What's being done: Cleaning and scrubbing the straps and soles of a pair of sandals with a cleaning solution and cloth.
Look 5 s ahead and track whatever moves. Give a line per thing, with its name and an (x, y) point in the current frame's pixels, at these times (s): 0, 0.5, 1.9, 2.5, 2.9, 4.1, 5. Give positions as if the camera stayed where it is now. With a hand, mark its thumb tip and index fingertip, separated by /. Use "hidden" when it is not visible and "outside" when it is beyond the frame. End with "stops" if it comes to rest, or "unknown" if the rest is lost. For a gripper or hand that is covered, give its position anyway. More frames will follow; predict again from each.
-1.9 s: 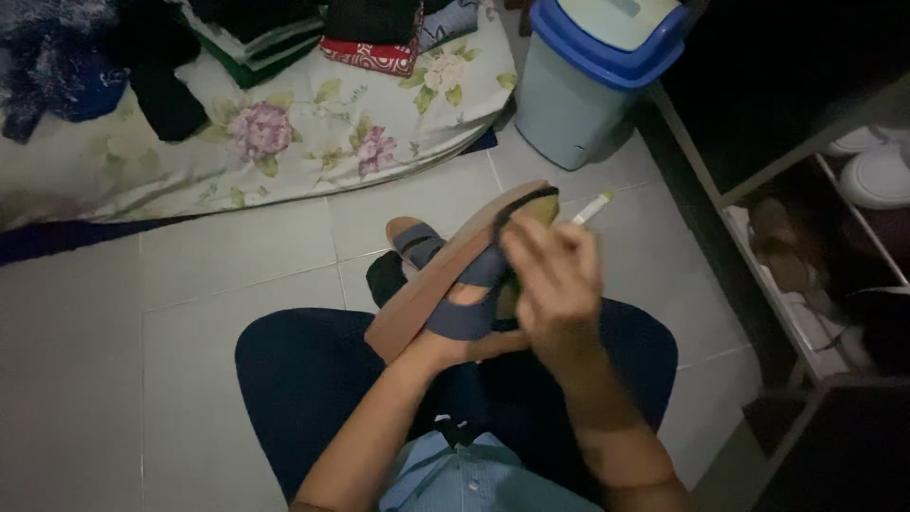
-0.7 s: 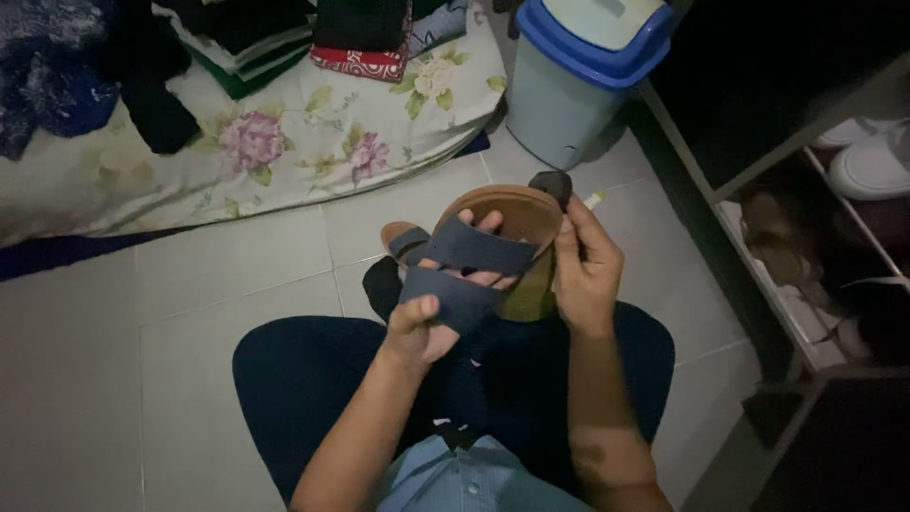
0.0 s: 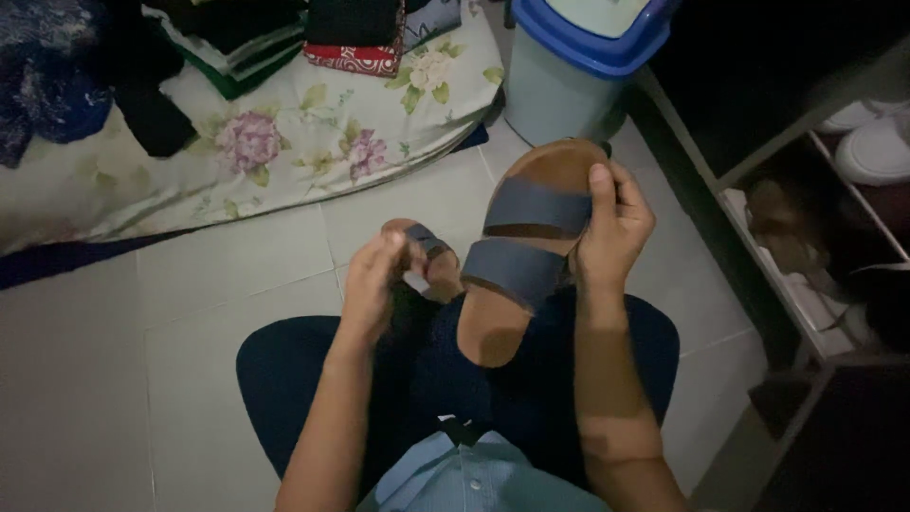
brown sandal with two blue-grey straps: (529, 245) (502, 249) (445, 195) (451, 202) (428, 200) (415, 202) (389, 194)
olive-yellow and black cleaning cloth: (603, 151) (573, 150) (474, 310) (475, 312) (470, 267) (440, 246) (433, 270)
left hand: (414, 253)/(432, 265) (439, 264)/(496, 275) (422, 251)/(431, 249) (420, 251)/(435, 250) (428, 250)/(422, 229) (383, 246)/(427, 241) (357, 245)/(393, 224)
right hand: (597, 170)/(591, 159) (574, 166)/(564, 158) (375, 252)/(417, 255) (386, 247)/(438, 176) (388, 328)/(422, 261) (389, 315)/(413, 253) (427, 314)/(415, 278)

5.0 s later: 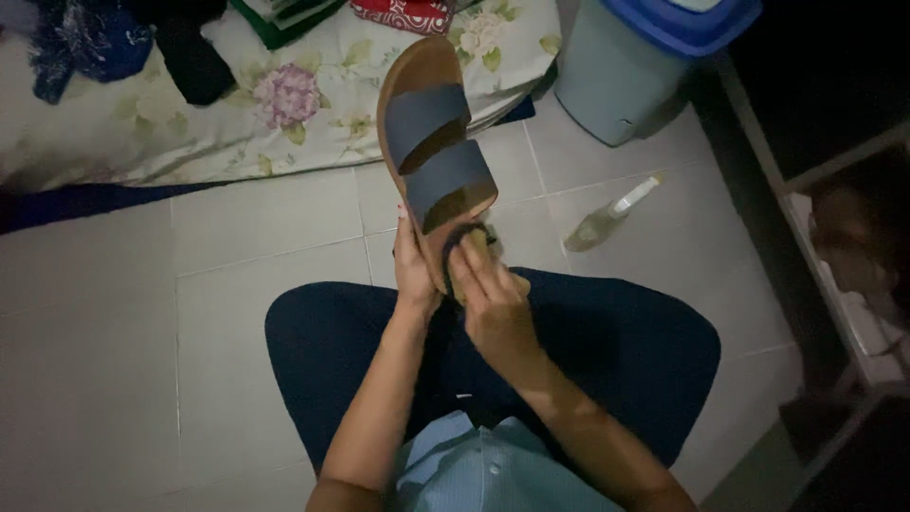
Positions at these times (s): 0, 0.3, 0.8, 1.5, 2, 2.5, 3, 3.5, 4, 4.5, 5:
brown sandal with two blue-grey straps: (435, 159) (447, 177) (476, 189) (444, 183) (501, 218) (519, 231) (513, 239) (520, 219) (515, 223) (499, 215) (508, 218)
olive-yellow and black cleaning cloth: (475, 245) (482, 259) (486, 232) (514, 296) (548, 306) (551, 305) (545, 309) (520, 239) (556, 227) (538, 222) (509, 235)
left hand: (398, 210)/(435, 192) (401, 216)/(443, 200) (436, 224)/(469, 214) (404, 237)/(453, 223) (469, 286)/(483, 242) (484, 293)/(499, 244) (473, 278)/(500, 239) (494, 262)/(501, 228) (489, 267)/(492, 226) (490, 262)/(493, 223) (486, 264)/(495, 232)
right hand: (464, 290)/(456, 251) (486, 292)/(468, 255) (468, 280)/(475, 249) (566, 263)/(546, 250) (552, 238)/(537, 205) (576, 254)/(557, 221) (552, 266)/(531, 259) (516, 286)/(498, 242) (502, 274)/(492, 223) (508, 267)/(491, 221) (499, 275)/(469, 256)

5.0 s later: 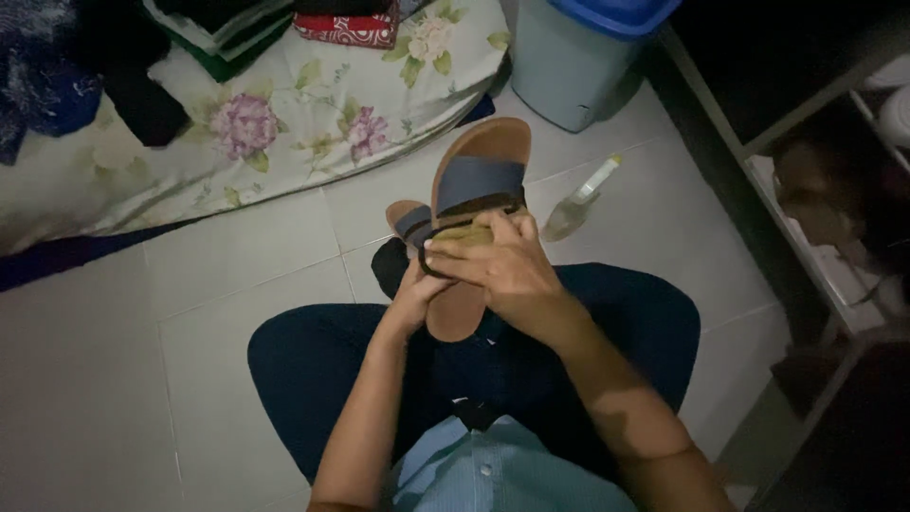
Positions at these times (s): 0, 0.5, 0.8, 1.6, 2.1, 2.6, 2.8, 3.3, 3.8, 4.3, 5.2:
brown sandal with two blue-grey straps: (471, 222) (468, 229) (466, 224) (478, 252) (480, 252) (469, 223) (470, 227) (467, 218) (466, 233) (487, 230) (474, 185)
olive-yellow and black cleaning cloth: (466, 239) (529, 290) (531, 296) (543, 179) (569, 163) (502, 194) (489, 210) (488, 215) (487, 220) (549, 256) (485, 216)
left hand: (454, 269)/(462, 237) (458, 267)/(462, 229) (449, 266)/(456, 230) (456, 286)/(468, 242) (457, 295)/(470, 247) (450, 287)/(453, 230) (458, 289)/(462, 240) (459, 281)/(456, 216) (453, 290)/(453, 224) (464, 284)/(464, 226) (477, 246)/(445, 217)
right hand: (462, 279)/(429, 264) (535, 243)/(498, 210) (532, 249)/(490, 201) (538, 197)/(506, 169) (539, 199)/(522, 169) (516, 224)/(490, 197) (493, 265)/(485, 206) (489, 246)/(485, 202) (516, 233)/(494, 213) (571, 198)/(559, 181) (471, 256)/(448, 222)

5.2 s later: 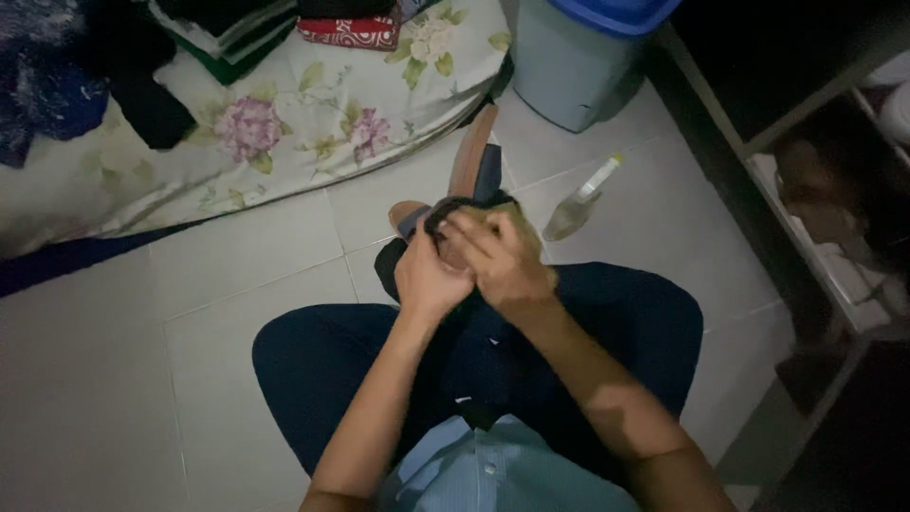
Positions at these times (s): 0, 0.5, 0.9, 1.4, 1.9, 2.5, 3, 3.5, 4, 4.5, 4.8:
brown sandal with two blue-grey straps: (472, 185) (479, 197) (504, 220) (495, 208) (459, 209) (442, 229) (409, 201) (394, 200) (397, 197) (406, 199) (400, 194)
olive-yellow and black cleaning cloth: (483, 216) (513, 240) (553, 156) (554, 202) (509, 163) (466, 178) (444, 276) (430, 263) (427, 288) (467, 307) (460, 313)
left hand: (475, 246)/(444, 218) (471, 267)/(443, 209) (478, 282)/(467, 224) (484, 270)/(479, 210) (447, 232)/(429, 222) (450, 243)/(471, 247) (418, 228)/(434, 216) (401, 227)/(422, 217) (426, 235)/(439, 230) (416, 220)/(427, 210) (411, 235)/(385, 197)
right hand: (470, 257)/(446, 222) (533, 181)/(514, 137) (567, 172)/(551, 130) (572, 169)/(568, 154) (507, 186)/(510, 154) (461, 215)/(450, 189) (422, 321)/(406, 294) (420, 313)/(409, 281) (414, 287)/(412, 230) (448, 290)/(497, 236) (456, 293)/(500, 248)

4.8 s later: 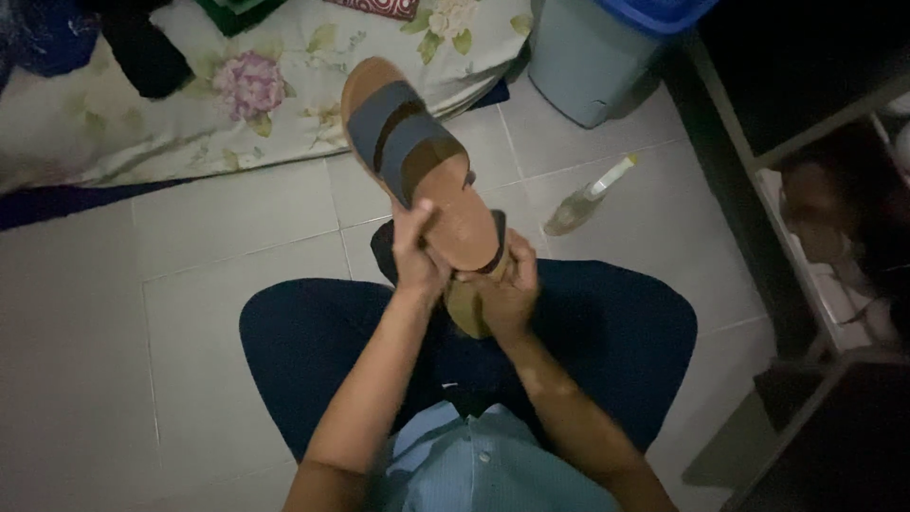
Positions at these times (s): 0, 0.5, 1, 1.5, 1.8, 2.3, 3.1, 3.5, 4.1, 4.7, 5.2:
brown sandal with two blue-grey straps: (422, 165) (419, 165) (446, 168) (440, 165) (422, 145) (430, 166) (399, 173) (373, 177) (395, 180) (358, 173) (380, 174)
olive-yellow and black cleaning cloth: (471, 293) (437, 268) (468, 304) (455, 302) (448, 288) (467, 299) (461, 298) (461, 304) (458, 299) stops
left hand: (432, 208)/(404, 167) (378, 207)/(401, 181) (422, 209)/(429, 179) (404, 195)/(420, 178) (391, 184)/(412, 183) (392, 183)/(413, 162) (409, 195)/(398, 194) (357, 191)/(379, 195) (375, 193)/(404, 205) (382, 207)/(365, 197) (384, 204)/(380, 197)
right hand: (469, 272)/(516, 232) (415, 295)/(432, 231) (406, 275)/(437, 196) (411, 296)/(461, 202) (410, 288)/(448, 211) (479, 243)/(483, 210) (457, 271)/(453, 239) (472, 269)/(468, 247) (466, 267)/(463, 243) (468, 252)/(462, 234) (459, 253)/(462, 228)

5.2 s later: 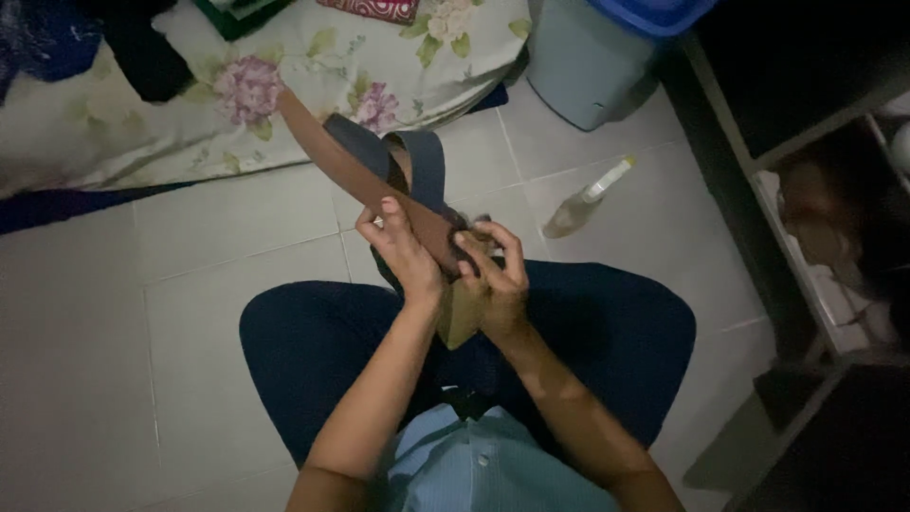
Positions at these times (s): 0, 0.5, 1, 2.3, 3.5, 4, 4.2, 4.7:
brown sandal with two blue-grey straps: (381, 178) (461, 162) (434, 173) (486, 221) (494, 176) (517, 195) (518, 205) (510, 230)
olive-yellow and black cleaning cloth: (458, 300) (471, 307) (505, 276) (515, 265) (556, 218) (579, 223) (582, 221) (577, 228)
left hand: (385, 207)/(381, 201) (439, 200)/(467, 194) (428, 213)/(454, 203) (458, 228)/(489, 233) (493, 236)/(477, 233) (483, 251)/(499, 229) (483, 259)/(497, 242) (489, 287)/(478, 227)
right hand: (460, 256)/(462, 231) (501, 253)/(497, 235) (533, 232)/(553, 214) (526, 218)/(505, 189) (593, 170)/(599, 150) (622, 159)/(628, 139) (584, 169)/(620, 129) (585, 176)/(587, 161)

